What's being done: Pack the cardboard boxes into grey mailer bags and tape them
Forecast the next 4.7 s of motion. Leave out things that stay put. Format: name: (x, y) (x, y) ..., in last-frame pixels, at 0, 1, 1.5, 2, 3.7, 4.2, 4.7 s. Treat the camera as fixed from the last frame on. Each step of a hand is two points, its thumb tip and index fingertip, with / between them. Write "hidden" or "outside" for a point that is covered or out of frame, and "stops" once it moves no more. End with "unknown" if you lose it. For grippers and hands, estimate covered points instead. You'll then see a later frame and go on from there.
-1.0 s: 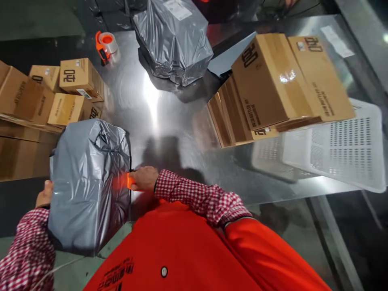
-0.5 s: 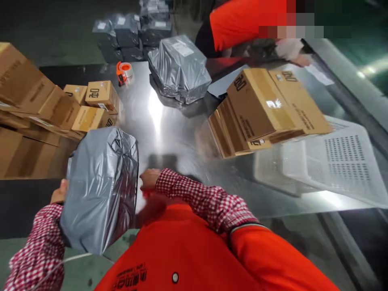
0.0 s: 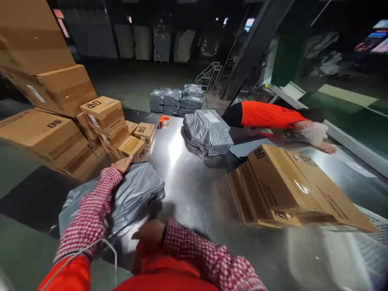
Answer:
grey mailer bag parcel: (118, 199) (117, 211) (117, 211) (120, 206) hidden hidden hidden
flat orange handheld tool: (154, 234) (152, 254) (122, 219) (121, 218) hidden hidden (85, 214)
left hand: (134, 163)/(130, 164) (139, 235)/(139, 244) (74, 191)/(71, 200) (83, 184)/(80, 196) unknown
right hand: (140, 254)/(136, 243) (162, 263)/(153, 246) (120, 223)/(121, 210) (119, 224)/(120, 215) unknown

